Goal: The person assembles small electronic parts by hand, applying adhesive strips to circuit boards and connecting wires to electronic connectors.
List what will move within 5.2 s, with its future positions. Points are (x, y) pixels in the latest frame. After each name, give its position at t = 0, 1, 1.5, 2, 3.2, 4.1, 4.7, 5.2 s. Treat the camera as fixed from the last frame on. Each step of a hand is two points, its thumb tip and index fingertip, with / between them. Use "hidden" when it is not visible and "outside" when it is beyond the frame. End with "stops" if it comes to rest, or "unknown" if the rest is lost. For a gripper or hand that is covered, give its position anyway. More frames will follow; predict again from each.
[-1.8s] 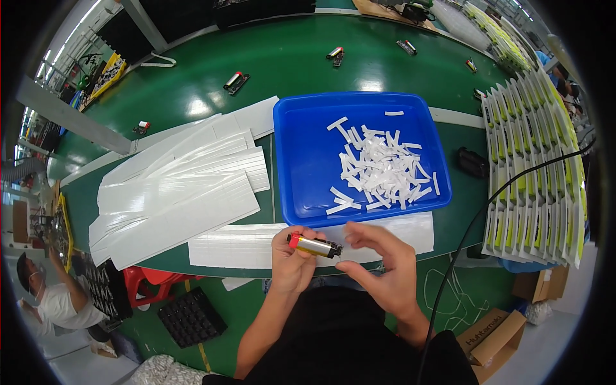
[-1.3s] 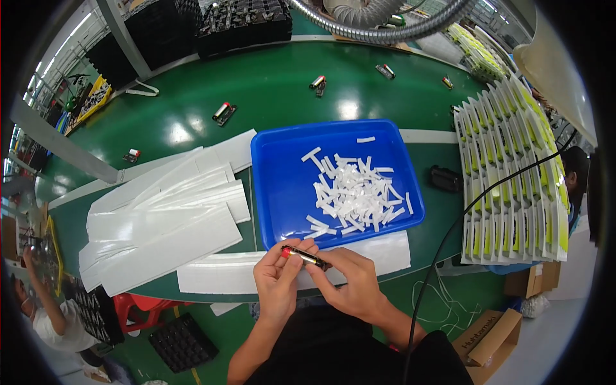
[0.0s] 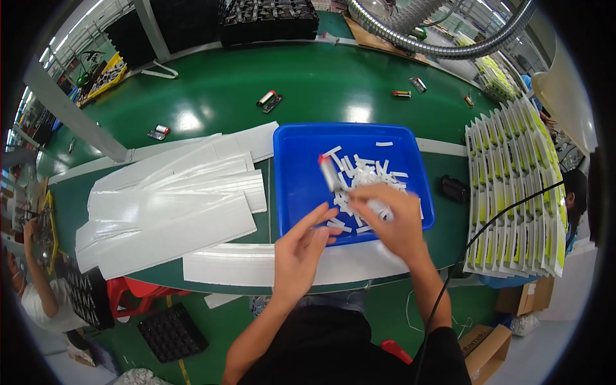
circuit board with red-tipped battery: (332, 176) (306, 249) (290, 254) (292, 243) (311, 253) (315, 254) (319, 257) (313, 263)
left hand: (327, 234)/(328, 212) (288, 263)/(298, 243) (275, 270)/(285, 248) (280, 258)/(289, 236) (306, 260)/(318, 247) (318, 278)/(325, 254) (318, 275)/(328, 261) (316, 275)/(323, 260)
right hand: (354, 204)/(354, 191) (337, 263)/(337, 255) (323, 275)/(321, 255) (315, 272)/(318, 259) (323, 258)/(320, 245) (324, 259)/(320, 249) (324, 253)/(323, 238) (328, 260)/(326, 248)

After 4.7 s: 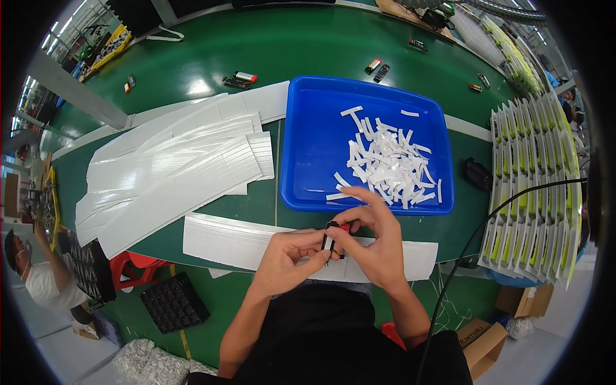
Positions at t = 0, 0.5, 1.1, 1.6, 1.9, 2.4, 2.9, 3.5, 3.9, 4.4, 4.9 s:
circuit board with red-tipped battery: (333, 240) (327, 246) (329, 246) (328, 248) (329, 249) (328, 252) (328, 250) (327, 255) (328, 252) (329, 254) (317, 238)
white-backed adhesive strip: (327, 244) (327, 243) (328, 245) (327, 247) (328, 250) (327, 252) (327, 252) (327, 253) (328, 251) (329, 251) (361, 222)
left hand: (328, 255)/(339, 240) (326, 255)/(335, 238) (329, 262)/(335, 241) (328, 264)/(333, 243) (328, 267)/(335, 245) (329, 269)/(335, 252) (328, 269)/(335, 251) (327, 270)/(334, 253) (328, 269)/(333, 250) (328, 269)/(333, 252) (315, 251)/(320, 229)
right hand: (336, 231)/(337, 214) (341, 239)/(340, 225) (337, 246)/(338, 234) (336, 249)/(337, 239) (338, 248)/(341, 239) (334, 252)/(337, 245) (334, 251)/(338, 242) (336, 250)/(338, 243) (336, 248)/(339, 242) (334, 246)/(341, 240) (368, 221)/(377, 217)

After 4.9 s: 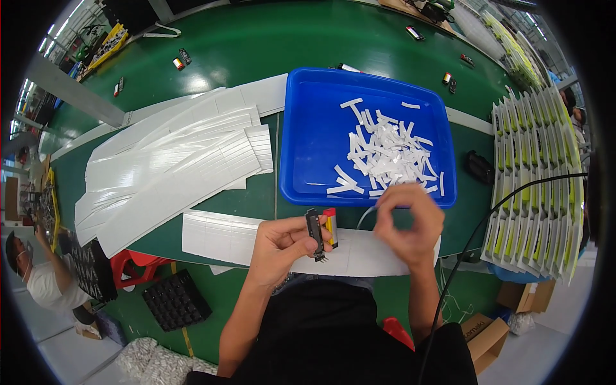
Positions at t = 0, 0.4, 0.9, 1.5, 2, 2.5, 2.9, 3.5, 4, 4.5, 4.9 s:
circuit board with red-tipped battery: (321, 232) (326, 237) (336, 244) (325, 265) (322, 266) (329, 257) (344, 243) (337, 223) (385, 160) (441, 70) (441, 70)
circuit board with red-tipped battery: (348, 67) (348, 67) (348, 67) (348, 67) (348, 67) (348, 67) (348, 67) (348, 67) (348, 67) (424, 87) (443, 94)
long white sheet of adhesive strips: (309, 250) (309, 250) (309, 250) (309, 250) (309, 250) (309, 250) (309, 250) (309, 250) (309, 250) (323, 247) (326, 238)
left hand: (319, 246)/(324, 222) (317, 251)/(321, 225) (323, 261)/(331, 235) (332, 275)/(326, 249) (318, 284)/(318, 256) (313, 273)/(318, 245) (322, 260)/(326, 223) (348, 219)/(350, 207) (336, 231)/(334, 203) (348, 258)/(353, 244) (348, 244)/(354, 233)
right hand: (374, 215)/(382, 211) (421, 174)/(423, 167) (353, 253)/(344, 241) (337, 279)/(346, 251) (334, 281)/(341, 254) (332, 274)/(340, 245) (336, 254)/(337, 240) (347, 236)/(338, 228) (376, 179)/(379, 175) (425, 91)/(430, 88) (445, 103)/(447, 92)

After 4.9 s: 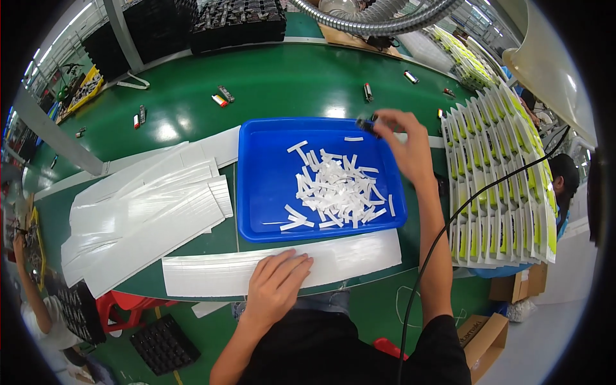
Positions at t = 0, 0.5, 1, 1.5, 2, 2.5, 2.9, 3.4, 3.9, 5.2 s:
circuit board with red-tipped battery: (370, 125) (292, 285) (283, 288) (244, 256) (235, 250) (240, 251) (259, 253) (267, 258) (269, 258) (269, 264)
white-backed adhesive strip: hidden hidden hidden hidden hidden hidden (336, 254) (291, 269) (290, 269) (292, 274)
left hand: (305, 273)/(309, 262) (298, 293)/(307, 269) (295, 311)/(305, 289) (251, 271)/(264, 252) (267, 271)/(273, 252) (271, 269)/(280, 252) (281, 263)/(294, 250) (285, 266)/(294, 250) (285, 264)/(294, 250) (294, 285)/(302, 263)
right hand: (380, 131)/(381, 120) (318, 298)/(307, 293) (320, 309)/(309, 305) (305, 269)/(299, 252) (299, 275)/(294, 258) (305, 267)/(306, 259) (336, 255)/(338, 240) (297, 266)/(295, 251) (295, 265)/(293, 251) (298, 268)/(293, 260)

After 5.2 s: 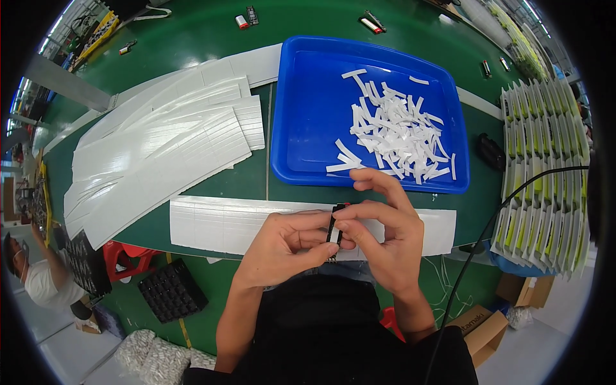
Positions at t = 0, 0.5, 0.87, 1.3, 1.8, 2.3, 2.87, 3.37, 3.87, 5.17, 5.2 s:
left hand: (335, 248)/(347, 220) (336, 245)/(347, 219) (333, 242)/(343, 222) (336, 249)/(343, 228) (337, 255)/(343, 226) (337, 261)/(342, 224) (337, 260)/(342, 227) (339, 260)/(345, 227) (340, 258)/(345, 227) (326, 258)/(337, 228) (327, 260)/(336, 229)
right hand: (345, 227)/(341, 215) (343, 215)/(343, 198) (349, 221)/(350, 205) (344, 229)/(348, 214) (347, 234)/(350, 224) (342, 235)/(351, 221) (344, 236)/(350, 225) (350, 233)/(356, 227) (351, 231)/(359, 227) (355, 230)/(344, 224) (354, 233)/(342, 226)

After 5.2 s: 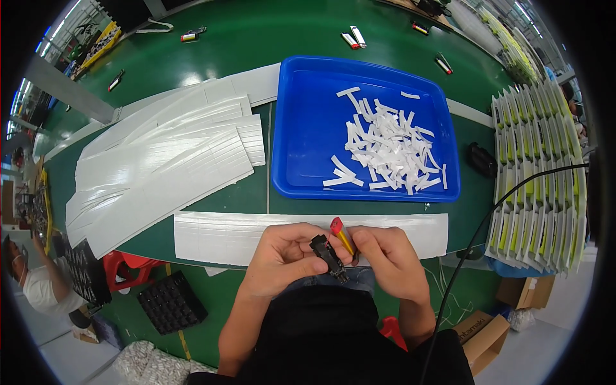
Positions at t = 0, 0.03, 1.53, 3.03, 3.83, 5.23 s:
circuit board with red-tipped battery: (334, 249) (334, 249) (308, 271) (373, 39) stops
circuit board with red-tipped battery: (444, 64) (444, 64) (444, 64) (396, 48) (351, 303) (319, 230)
left hand: (324, 266)/(333, 238) (324, 267)/(332, 239) (307, 288)/(305, 267) (333, 255)/(346, 233) (342, 278)/(361, 255) (297, 216)/(313, 197)
right hand: (350, 240)/(340, 234) (349, 242)/(338, 236) (327, 297)/(340, 256) (410, 57)/(414, 55) (373, 279)/(365, 270) (359, 233)/(366, 225)

